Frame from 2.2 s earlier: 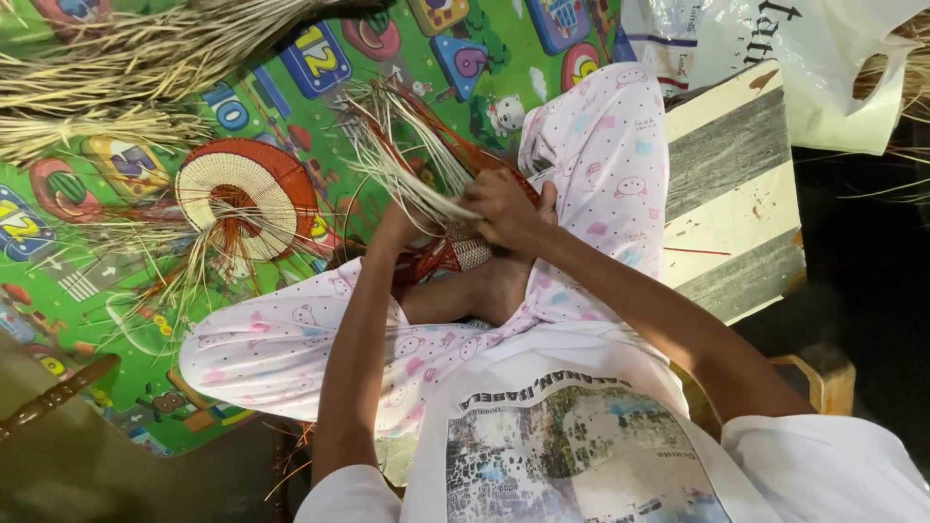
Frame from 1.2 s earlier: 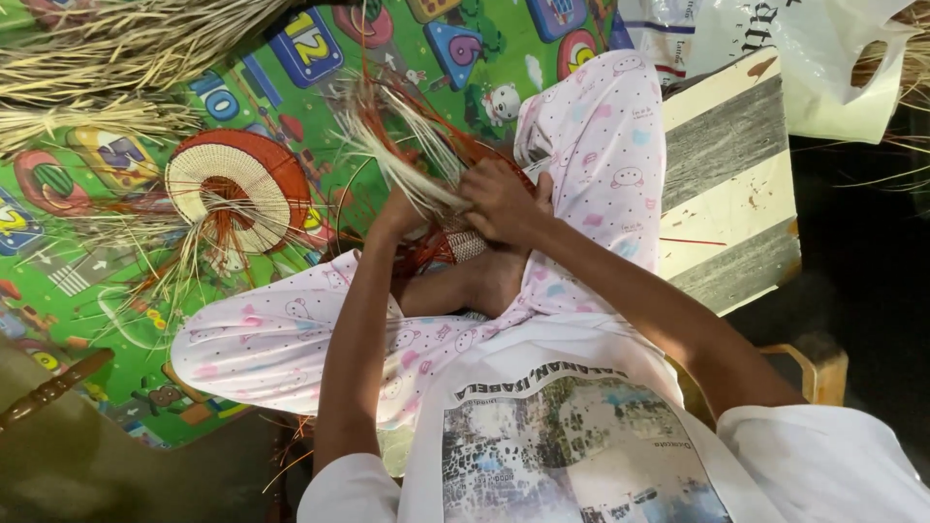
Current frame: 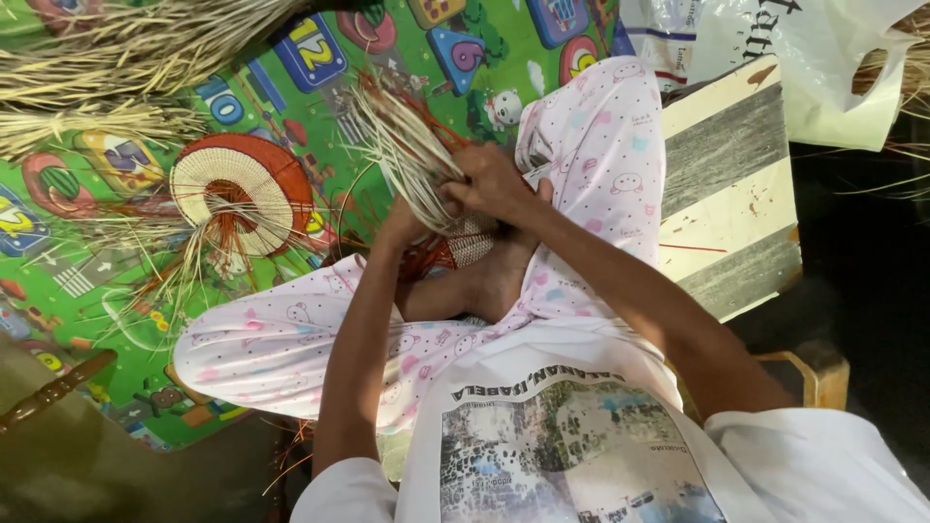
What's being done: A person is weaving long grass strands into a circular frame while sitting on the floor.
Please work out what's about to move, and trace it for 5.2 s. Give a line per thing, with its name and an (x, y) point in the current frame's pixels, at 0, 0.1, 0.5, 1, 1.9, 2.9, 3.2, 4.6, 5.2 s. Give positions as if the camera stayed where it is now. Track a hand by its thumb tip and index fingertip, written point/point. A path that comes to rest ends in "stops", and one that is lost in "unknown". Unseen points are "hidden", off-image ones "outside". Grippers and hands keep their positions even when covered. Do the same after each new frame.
left hand: (465, 203)/(457, 195) (468, 201)/(460, 193) (469, 200)/(460, 191) (472, 200)/(463, 191) (475, 191)/(468, 181) (479, 185)/(472, 176) (478, 182)/(471, 175) (466, 178)/(457, 187) (488, 186)/(478, 170)
right hand: (442, 186)/(454, 176) (441, 187)/(458, 182) (454, 180)/(466, 168) (472, 204)/(477, 194) (466, 191)/(473, 188) (458, 163)/(466, 154) (473, 178)/(477, 176) (466, 167)/(476, 156) (465, 173)/(470, 159)

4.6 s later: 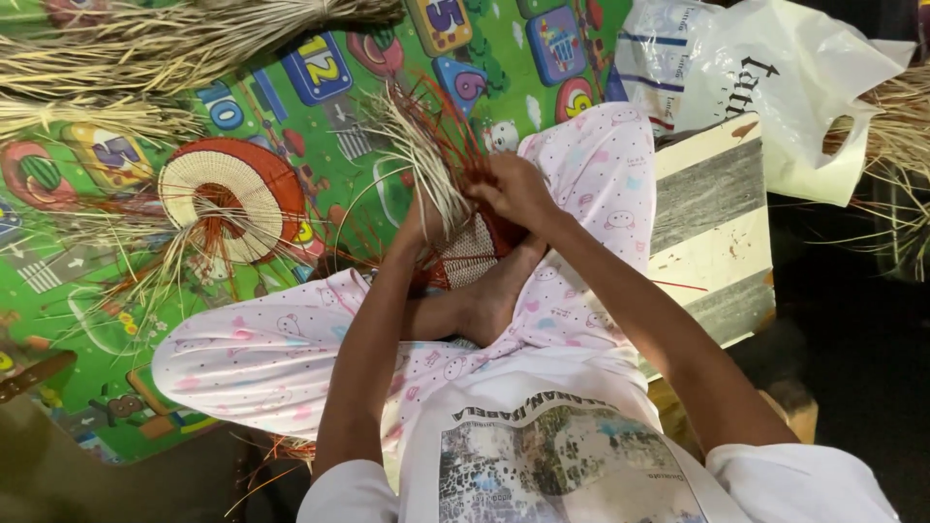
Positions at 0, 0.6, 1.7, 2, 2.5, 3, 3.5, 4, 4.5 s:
left hand: (471, 200)/(460, 208) (492, 209)/(483, 193) (492, 191)/(497, 187) (474, 182)/(485, 170) (458, 170)/(477, 166) (489, 198)/(486, 186) (493, 188)/(492, 193) (493, 178)/(486, 187) (442, 159)/(429, 159)
right hand: (471, 189)/(482, 179) (470, 195)/(477, 182) (474, 175)/(478, 167) (487, 200)/(490, 190) (462, 170)/(468, 157) (489, 180)/(487, 175) (493, 184)/(494, 177) (487, 171)/(483, 167) (458, 220)/(464, 153)

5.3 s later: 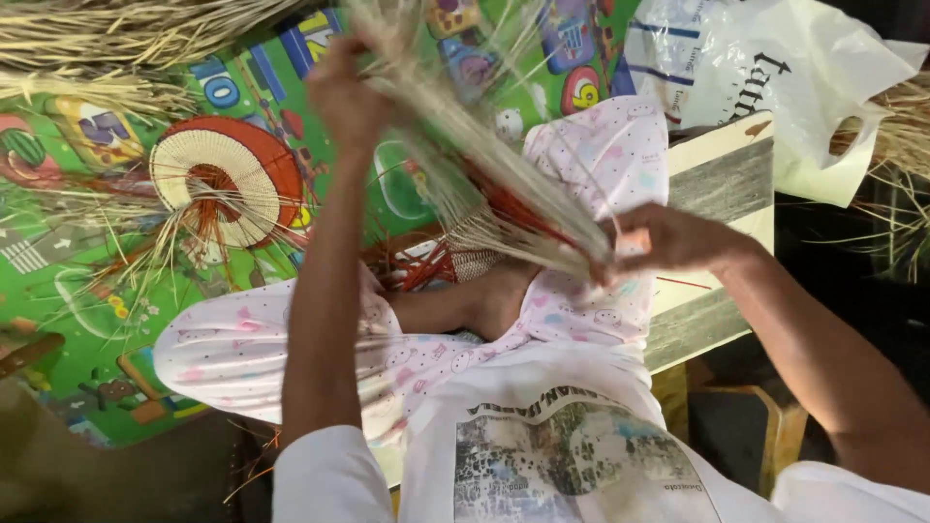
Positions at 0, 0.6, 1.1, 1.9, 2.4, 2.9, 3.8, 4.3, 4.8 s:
red and cream weaving with long loose grass strands: (477, 211) (502, 218) (507, 224) (494, 222) (494, 222) (500, 225) (494, 220) (497, 225) (505, 220)
left hand: (363, 68)/(382, 54) (221, 9)/(225, 28) (519, 176)/(515, 175) (499, 191)/(507, 184) (505, 184)/(508, 178) (490, 178)/(480, 175) (480, 157)/(473, 168) (482, 175)/(466, 176) (502, 172)/(480, 175)
right hand: (607, 268)/(593, 262) (675, 361)/(672, 376) (637, 319)/(630, 323) (589, 52)/(596, 68) (502, 148)/(499, 154) (528, 136)/(516, 147) (500, 162)/(504, 182) (510, 128)/(507, 148) (531, 78)/(504, 87)

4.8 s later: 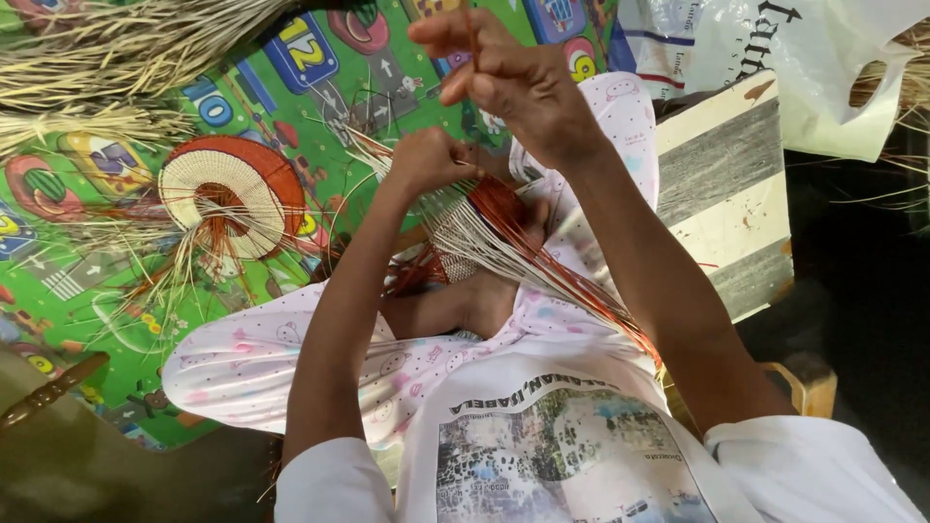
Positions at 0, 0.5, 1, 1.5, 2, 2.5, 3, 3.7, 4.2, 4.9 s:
red and cream weaving with long loose grass strands: (477, 222) (474, 223) (465, 219) (465, 222) (468, 229) (464, 227) (448, 217) stops
left hand: (480, 170)/(459, 175) (492, 174)/(488, 153) (408, 270)/(411, 286) (404, 271)/(412, 276) (262, 320)/(272, 319) (252, 374)/(260, 349) (318, 436)/(319, 437) (430, 251)/(430, 238) (428, 243)/(426, 241) (425, 243)/(422, 239)
right hand: (460, 85)/(438, 97) (502, 49)/(492, 58) (471, 169)/(471, 172) (430, 285)/(415, 274) (438, 287)/(419, 278) (433, 285)/(415, 276) (425, 307)/(412, 298) (442, 248)/(439, 249) (432, 250)/(439, 253) (405, 261)/(418, 253)

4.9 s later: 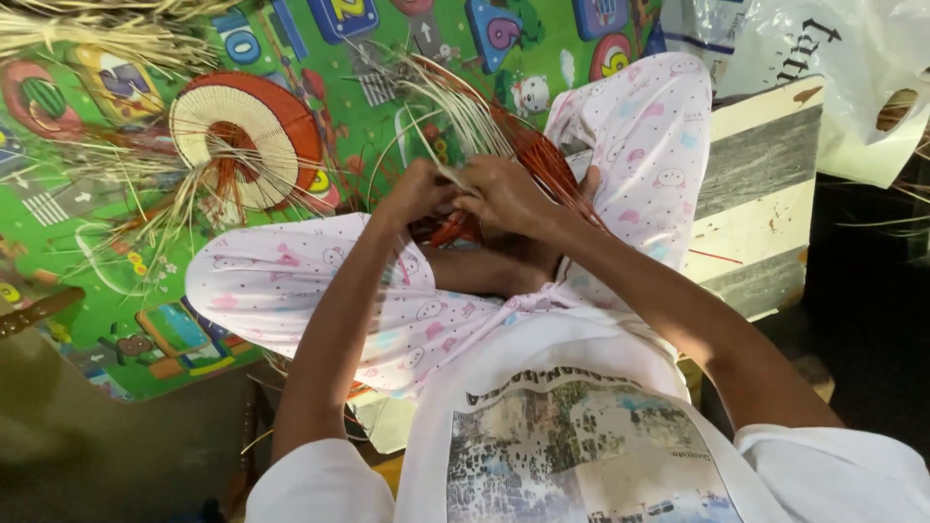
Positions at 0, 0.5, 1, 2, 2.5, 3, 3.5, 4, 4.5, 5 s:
left hand: (466, 196)/(462, 192) (475, 191)/(476, 184) (469, 193)/(471, 191) (472, 194)/(462, 190) (479, 183)/(474, 188) (480, 195)/(474, 192) (471, 185)/(466, 187) (473, 194)/(466, 197) (483, 192)/(477, 189) (492, 186)/(480, 187)
right hand: (457, 202)/(472, 196) (490, 204)/(499, 197) (459, 153)/(455, 145) (447, 154)/(466, 157) (469, 162)/(487, 95) (474, 169)/(470, 138) (463, 188)/(476, 188) (437, 146)/(453, 154) (487, 188)/(510, 189) (478, 177)/(500, 183)

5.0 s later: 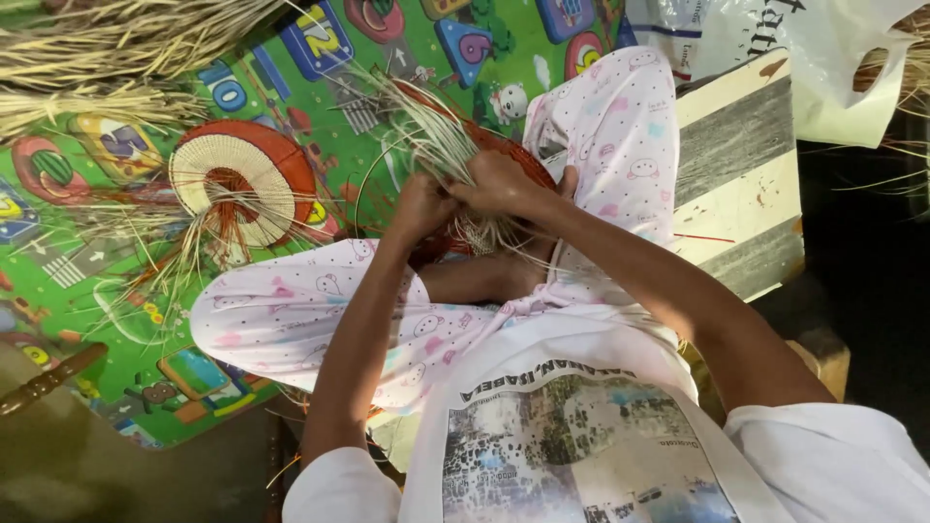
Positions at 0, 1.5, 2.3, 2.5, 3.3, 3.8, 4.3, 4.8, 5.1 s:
left hand: (470, 197)/(460, 199) (466, 188)/(447, 188) (465, 186)/(457, 179) (470, 193)/(460, 187) (454, 193)/(449, 190) (473, 195)/(465, 184) stops
right hand: (455, 190)/(478, 193) (439, 198)/(454, 187) (446, 189)/(454, 174) (480, 204)/(482, 186) (447, 185)/(464, 182) (447, 165)/(446, 145) (456, 176)/(472, 164) (489, 202)/(503, 201) (489, 194)/(501, 196)

